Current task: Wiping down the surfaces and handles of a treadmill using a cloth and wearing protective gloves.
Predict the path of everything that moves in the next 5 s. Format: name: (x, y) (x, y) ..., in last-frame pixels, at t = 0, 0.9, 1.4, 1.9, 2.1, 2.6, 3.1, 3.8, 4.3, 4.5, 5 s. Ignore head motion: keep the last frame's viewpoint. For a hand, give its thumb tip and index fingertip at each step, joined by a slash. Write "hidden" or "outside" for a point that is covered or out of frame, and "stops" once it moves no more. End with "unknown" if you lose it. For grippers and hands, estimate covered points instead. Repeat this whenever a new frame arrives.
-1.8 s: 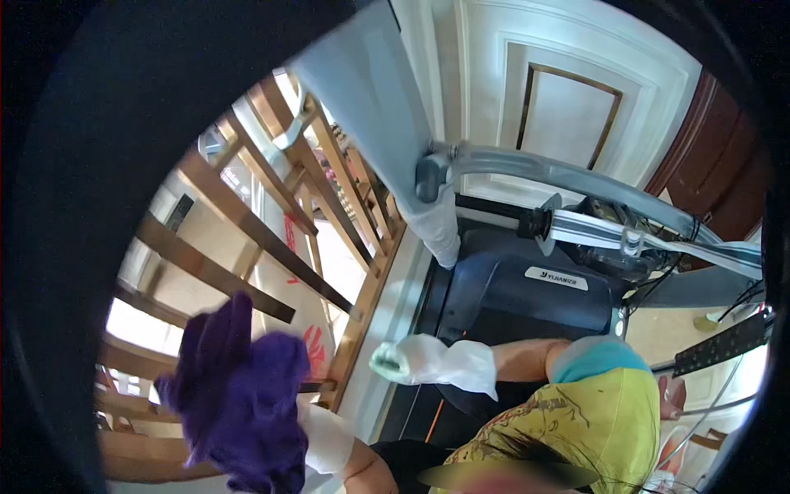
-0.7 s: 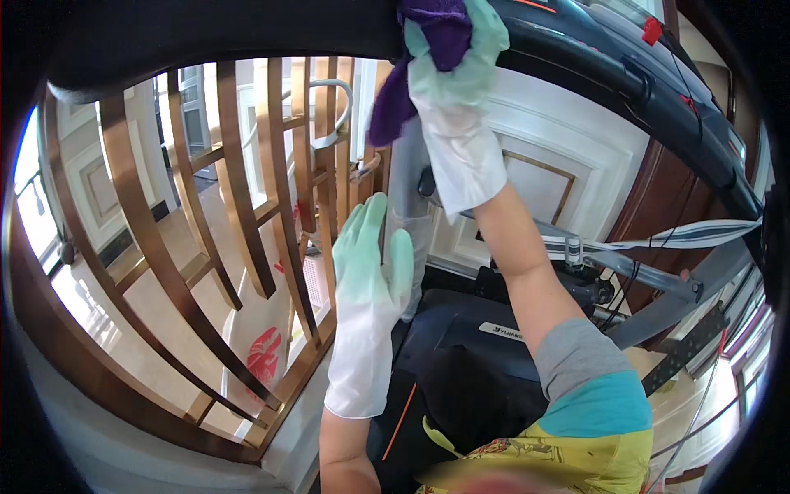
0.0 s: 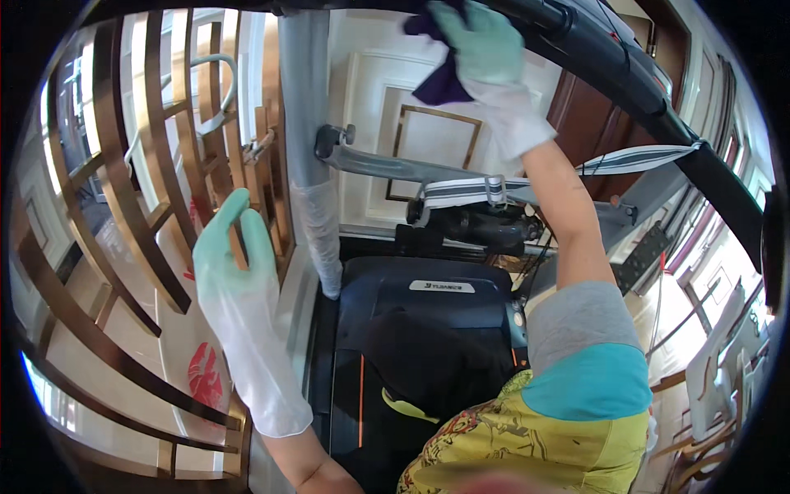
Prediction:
purple cleaning cloth: (442, 59) (543, 92) (623, 135) (534, 85) (534, 97) (628, 106) (615, 125) (568, 114) (505, 78) (507, 64) (510, 63)
left hand: (253, 214)/(240, 194) (260, 213)/(255, 193) (214, 228)/(215, 212) (236, 225)/(235, 211) (224, 234)/(223, 219) (195, 250)/(195, 239) (180, 261)/(180, 249) (180, 255)/(180, 244) (179, 248)/(177, 237) (179, 248)/(178, 237) (171, 251)/(170, 237)
right hand: (466, 35)/(445, 5) (554, 88)/(537, 66) (630, 139)/(642, 125) (555, 62)/(571, 58) (567, 75)/(585, 77) (633, 104)/(636, 100) (632, 97)/(644, 97) (597, 87)/(607, 83) (502, 57)/(542, 38) (509, 43)/(526, 31) (514, 6)/outside

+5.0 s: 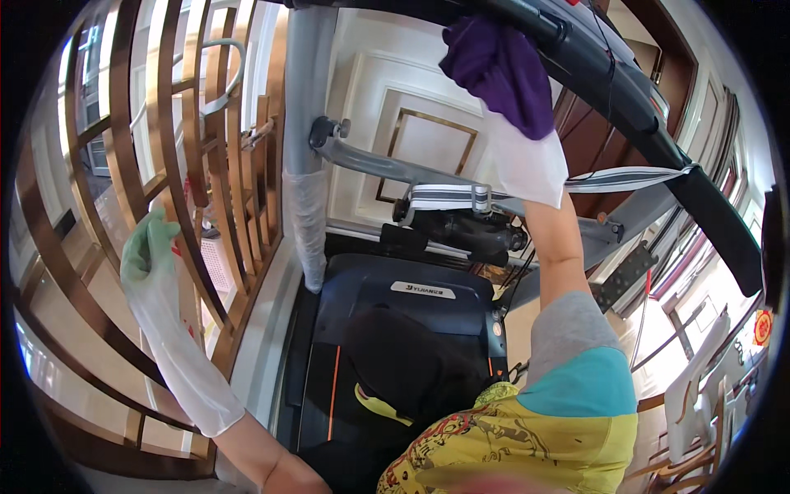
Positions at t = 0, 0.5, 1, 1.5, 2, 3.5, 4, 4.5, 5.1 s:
purple cleaning cloth: (500, 72) (362, 46) (343, 76) (440, 172) (674, 168) (614, 235) (605, 238) (583, 223) (551, 239)
left hand: (158, 226)/(159, 213) (161, 221)/(160, 206) (170, 216)/(172, 206) (157, 214)/(162, 198) (192, 204)/(195, 189) (181, 230)/(185, 217) (182, 227)/(183, 213) (195, 214)/(202, 200) (221, 212)/(224, 203)
right hand: (509, 16)/(520, 8) outside (360, 33)/(373, 10) (462, 154)/(445, 110) (678, 149)/(684, 141) (626, 207)/(619, 194) (610, 228)/(604, 209) (595, 214)/(592, 192) (566, 226)/(569, 203)

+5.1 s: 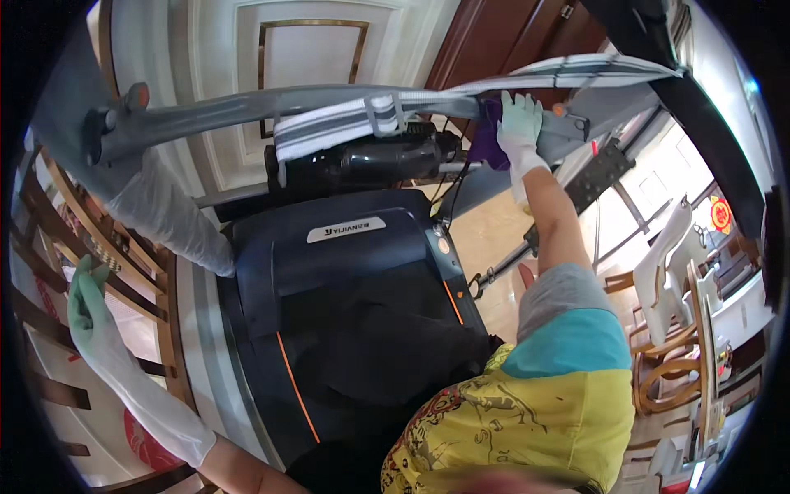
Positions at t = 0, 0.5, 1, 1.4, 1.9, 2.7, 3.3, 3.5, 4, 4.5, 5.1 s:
purple cleaning cloth: (490, 136) (464, 135) (465, 69) (449, 116) (387, 98) (270, 106) (261, 120) (308, 102) (480, 210) (346, 207) (346, 194)
left hand: (84, 283)/(84, 264) (78, 276)/(82, 259) (67, 301)/(71, 285) (75, 297)/(77, 284) (76, 293)/(77, 279) (80, 292)/(79, 279) (84, 272)/(79, 257) (118, 247)/(111, 227) (335, 247)/(323, 237) (346, 202)/(306, 183) (327, 223)/(293, 212)
right hand: (507, 118)/(508, 92) (474, 99)/(484, 83) (457, 64)/(461, 38) (428, 103)/(419, 80) (377, 93)/(346, 85) (284, 109)/(258, 88) (256, 109)/(252, 88) (319, 89)/(305, 76) (484, 160)/(488, 154) (358, 224)/(377, 186) (372, 153)/(381, 135)

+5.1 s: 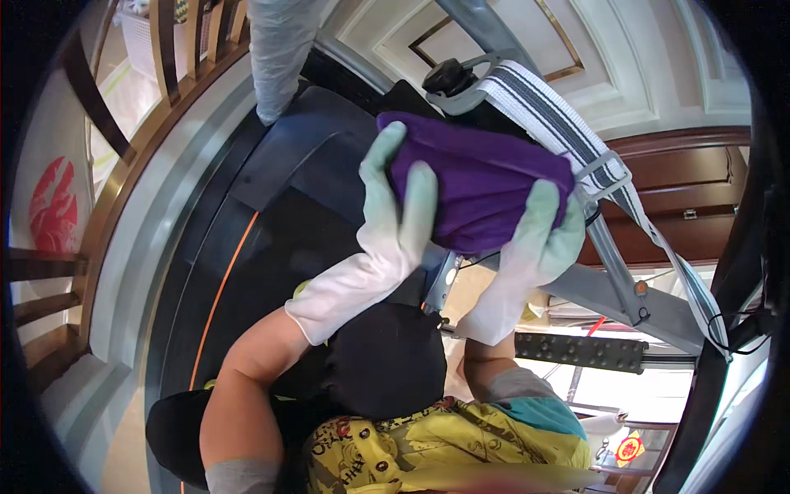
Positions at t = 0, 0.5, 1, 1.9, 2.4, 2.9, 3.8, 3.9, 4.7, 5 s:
purple cleaning cloth: (479, 183) (498, 152) (467, 158) (472, 189) (463, 140) (440, 130) (409, 142) (403, 132) (412, 112) (394, 128)
left hand: (430, 184)/(413, 140) (496, 183)/(526, 147) (461, 182)/(459, 155) (455, 149)/(444, 140) (459, 135)/(446, 122) (457, 127)/(435, 114) (433, 57)/(460, 57) (443, 54)/(464, 55) (461, 81)/(465, 54) (423, 134)/(421, 116)
right hand: (540, 181)/(553, 174) (525, 220)/(573, 189) (477, 227)/(495, 205) (558, 162)/(567, 152) (524, 103)/(535, 88) (490, 86)/(494, 86) (429, 231)/(416, 224) (421, 212)/(410, 209) (413, 236)/(407, 222) (408, 252)/(404, 234)

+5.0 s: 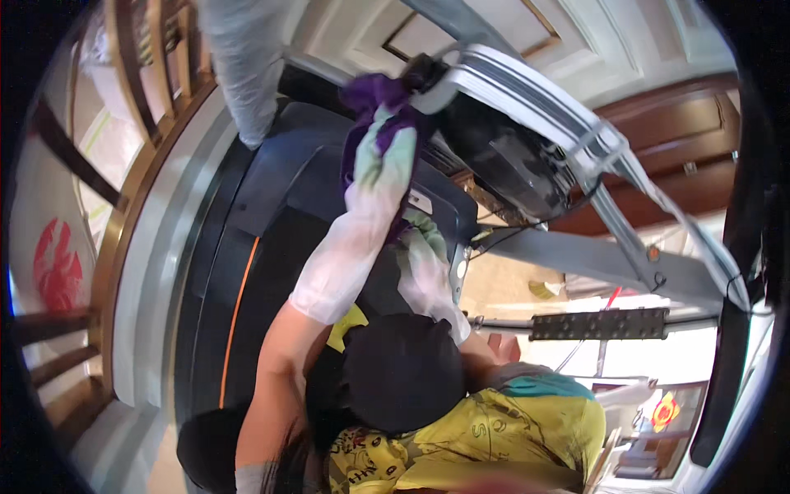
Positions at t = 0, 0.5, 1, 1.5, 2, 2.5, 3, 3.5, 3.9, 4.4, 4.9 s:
purple cleaning cloth: (380, 130) (501, 190) (435, 186) (447, 238) (531, 228) (561, 218) (537, 219) (467, 236) (428, 232) (441, 203) (456, 161)
left hand: (409, 130)/(404, 113) (478, 214)/(476, 158) (444, 209)/(455, 190) (460, 215)/(458, 190) (451, 188)/(450, 178) (421, 163)/(422, 161) (417, 145)/(421, 144) (418, 152)/(422, 151) (417, 197)/(424, 200) (424, 188)/(421, 187) (376, 165)/(388, 162)
right hand: (415, 251)/(408, 234) (574, 225)/(580, 204) (452, 239)/(469, 215) (469, 241)/(474, 226) (560, 218)/(556, 211) (579, 179)/(592, 170) (579, 194)/(572, 184) (477, 190)/(472, 181) (468, 210)/(461, 203) (435, 230)/(449, 219) (448, 162)/(463, 159)

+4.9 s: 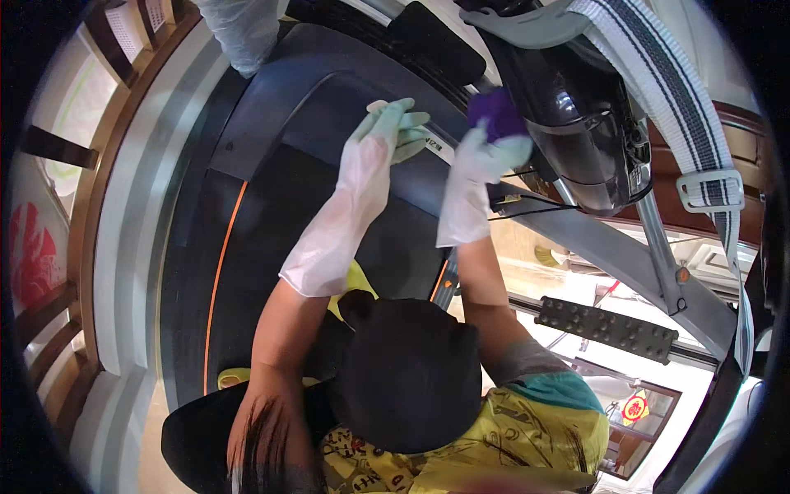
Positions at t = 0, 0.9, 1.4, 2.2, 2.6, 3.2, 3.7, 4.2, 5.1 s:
purple cleaning cloth: (496, 115) (437, 13) outside outside outside outside outside outside hidden
left hand: (398, 106)/(413, 103) (348, 84)/(358, 83) (317, 67)/(326, 64) (306, 70)/(318, 68) (297, 62)/(310, 59) (268, 64)/(271, 64) unknown
right hand: (486, 115)/(505, 114) (401, 13)/outside outside outside (368, 4)/outside outside outside outside unknown

